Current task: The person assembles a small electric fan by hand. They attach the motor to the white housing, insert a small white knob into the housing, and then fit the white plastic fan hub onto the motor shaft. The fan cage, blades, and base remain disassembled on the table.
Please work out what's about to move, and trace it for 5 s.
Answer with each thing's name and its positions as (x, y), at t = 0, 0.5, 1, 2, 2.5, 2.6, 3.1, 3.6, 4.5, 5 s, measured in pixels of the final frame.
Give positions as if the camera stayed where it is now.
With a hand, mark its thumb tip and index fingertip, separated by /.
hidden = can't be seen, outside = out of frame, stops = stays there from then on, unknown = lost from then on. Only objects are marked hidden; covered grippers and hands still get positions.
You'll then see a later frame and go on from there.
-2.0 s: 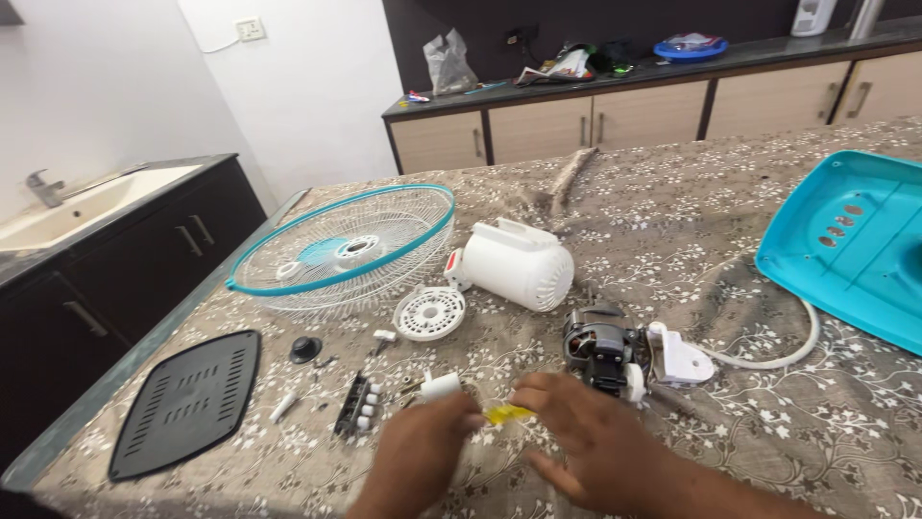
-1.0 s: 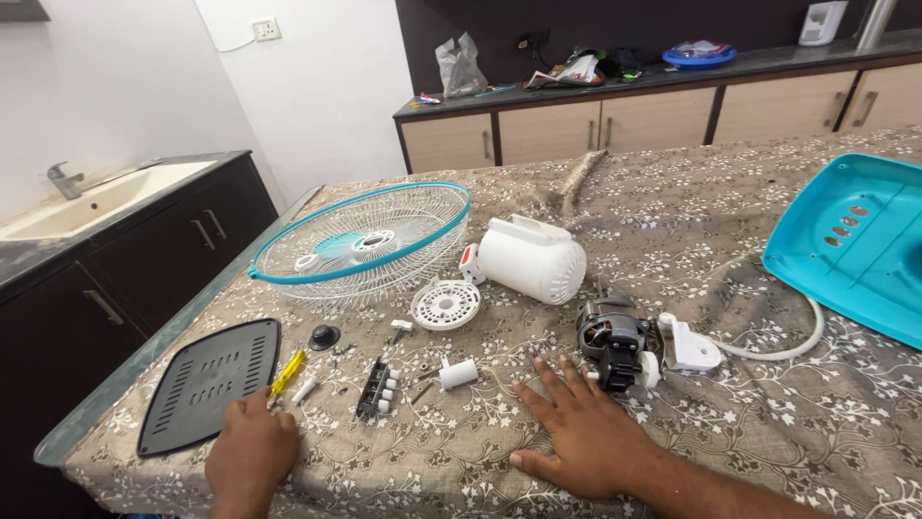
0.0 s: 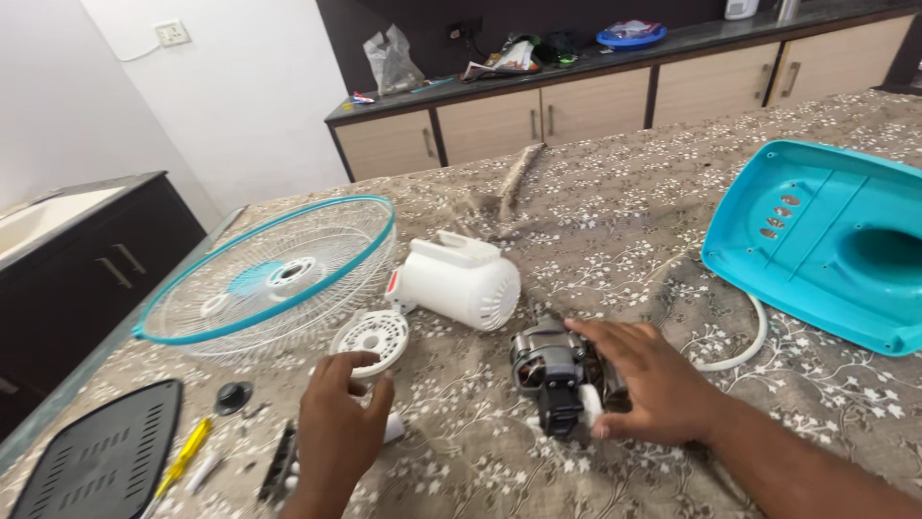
white plastic motor housing: (458, 283) (462, 274) (475, 266) (431, 361) (490, 362) (488, 348) (559, 322) (571, 323) (561, 320) (577, 319)
metal fan motor with white bracket and cord: (552, 372) (542, 370) (543, 375) (575, 324) (611, 292) (608, 292) hidden hidden hidden hidden
left hand: (387, 377)/(369, 359) (485, 262)/(473, 285) (508, 259)/(476, 263) (401, 403)/(411, 354) (452, 385)/(431, 330) (458, 379)/(429, 319) (546, 352)/(492, 289) (563, 358)/(509, 300) (555, 354)/(498, 306) (575, 368)/(508, 300)
right hand: (592, 432)/(573, 319) (588, 371)/(601, 346) (621, 439)/(600, 353) (617, 398)/(619, 328) (619, 369)/(639, 322) (618, 368)/(640, 322) (618, 384)/(626, 321) (597, 385)/(613, 326) (596, 365)/(644, 312) (601, 377)/(613, 326)

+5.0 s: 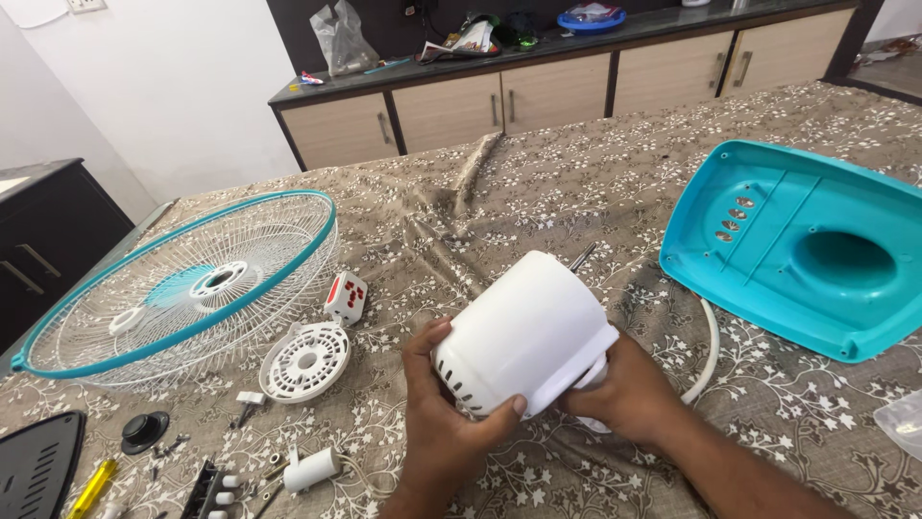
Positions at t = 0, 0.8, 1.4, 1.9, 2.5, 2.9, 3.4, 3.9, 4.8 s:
white plastic motor housing: (521, 340) (515, 366) (521, 368) (514, 364) (530, 367) (530, 366) (519, 369) (510, 366) (518, 375)
metal fan motor with white bracket and cord: hidden (512, 375) (517, 375) (514, 365) (539, 366) (548, 359) (545, 363) hidden hidden
left hand: (517, 400)/(444, 321) (520, 456)/(480, 342) (525, 459)/(476, 336) (523, 449)/(483, 335) (540, 465)/(472, 333) (522, 459)/(458, 334) (511, 418)/(439, 329) (516, 433)/(445, 322) (516, 433)/(456, 339)
right hand: (550, 400)/(564, 340) (553, 423)/(599, 354) (568, 428)/(566, 342) (566, 422)/(564, 339) (587, 326)/(578, 308) (584, 305)/(568, 300) (577, 328)/(568, 328) (591, 347)/(580, 342) (592, 370)/(602, 385)

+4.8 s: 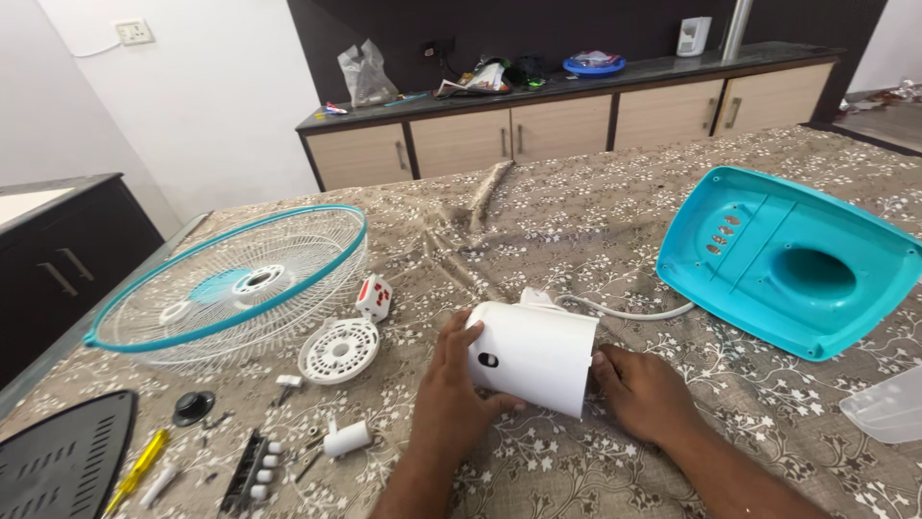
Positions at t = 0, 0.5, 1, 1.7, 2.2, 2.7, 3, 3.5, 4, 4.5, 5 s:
small white knob with stem: (158, 484) (158, 484) (158, 484) (158, 484) (158, 484) (158, 484) (167, 466) (181, 434) (195, 401) (448, 370) (466, 371)
left hand: (529, 405)/(478, 326) (428, 451)/(398, 396) (162, 465)/(149, 462) (338, 483)/(321, 452) (360, 488)/(331, 437) (350, 495)/(341, 460) (199, 479)/(191, 460) (165, 496)/(162, 478) (197, 416)/(195, 407) (461, 380)/(447, 376) (476, 385)/(461, 386)
right hand: (594, 358)/(602, 373) (594, 367)/(589, 357) (566, 412)/(594, 358) (574, 403)/(605, 363) (570, 408)/(611, 362) (577, 423)/(621, 349) (568, 419)/(609, 349) (552, 427)/(586, 375) (551, 433)/(586, 366) stops

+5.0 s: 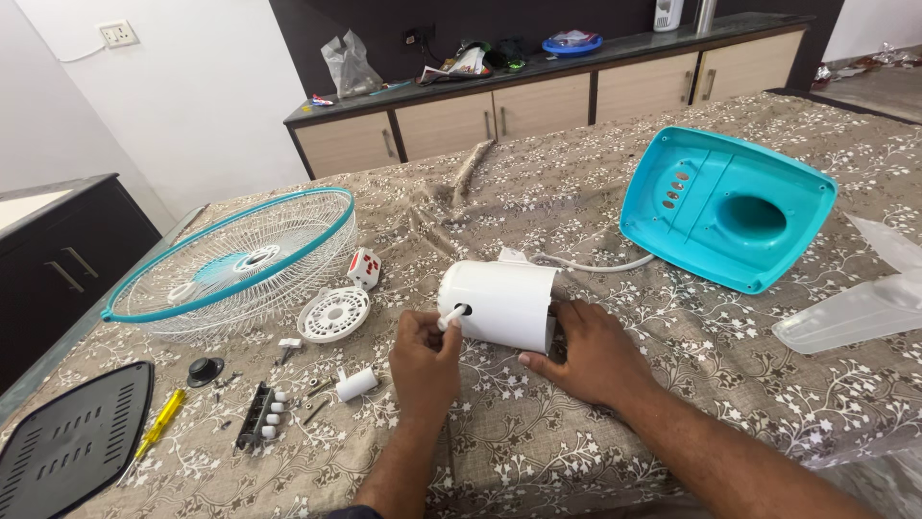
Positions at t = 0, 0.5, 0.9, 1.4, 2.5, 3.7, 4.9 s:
small white knob with stem: (449, 317) (460, 308) (467, 303) (464, 295) (460, 305) (464, 300) (472, 314)
left hand: (455, 321)/(442, 323) (471, 316)/(453, 313) (475, 310)/(469, 302) (471, 310)/(461, 311) (463, 313)/(459, 327) (475, 315)/(467, 298) (459, 322)/(485, 339)
right hand: (524, 361)/(558, 301) (514, 345)/(543, 292) (509, 331)/(524, 306) (513, 342)/(530, 329) (528, 355)/(562, 317) (528, 347)/(556, 314) (527, 344)/(561, 316)

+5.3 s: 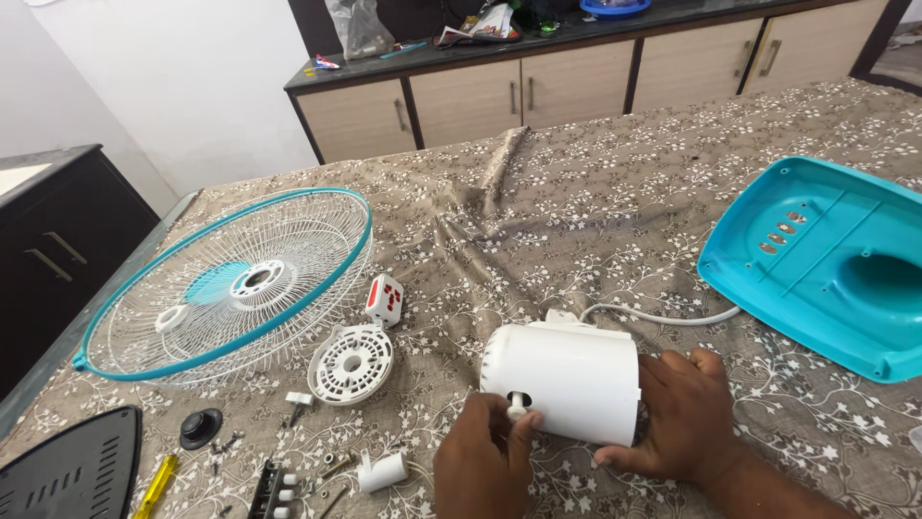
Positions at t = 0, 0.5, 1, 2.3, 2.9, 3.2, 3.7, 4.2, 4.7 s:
small white knob with stem: (516, 408) (513, 412) (519, 395) hidden (524, 399) (525, 398) (517, 395) (525, 390) (525, 399)
left hand: (533, 414)/(509, 416) (527, 408)/(512, 431) (544, 399)/(510, 384) (525, 388)/(510, 423) (529, 411)/(534, 394) (539, 409)/(522, 403) (535, 389)/(512, 415) (537, 398)/(519, 399) (552, 403)/(524, 391)
right hand: (592, 459)/(614, 362) (592, 465)/(615, 351) (593, 450)/(616, 340) (586, 432)/(624, 374) (599, 446)/(626, 373) (598, 445)/(624, 370) (588, 434)/(626, 376) (591, 420)/(629, 372) (590, 440)/(630, 380)

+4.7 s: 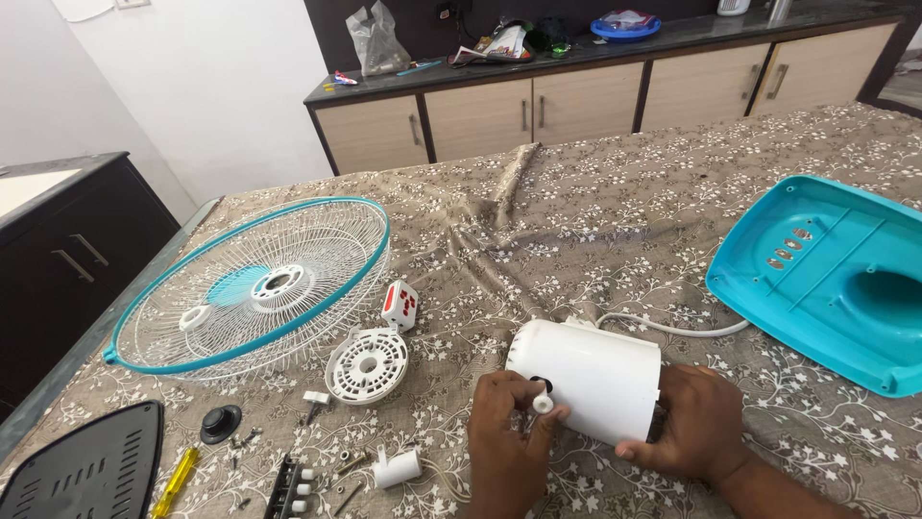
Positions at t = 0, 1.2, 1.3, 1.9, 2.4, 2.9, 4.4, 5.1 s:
left hand: (568, 405)/(541, 394) (565, 413)/(545, 373) (566, 412)/(535, 389) (560, 408)/(541, 402) (564, 418)/(529, 390) (549, 412)/(536, 395) (547, 402)/(526, 411) (565, 420)/(521, 388)

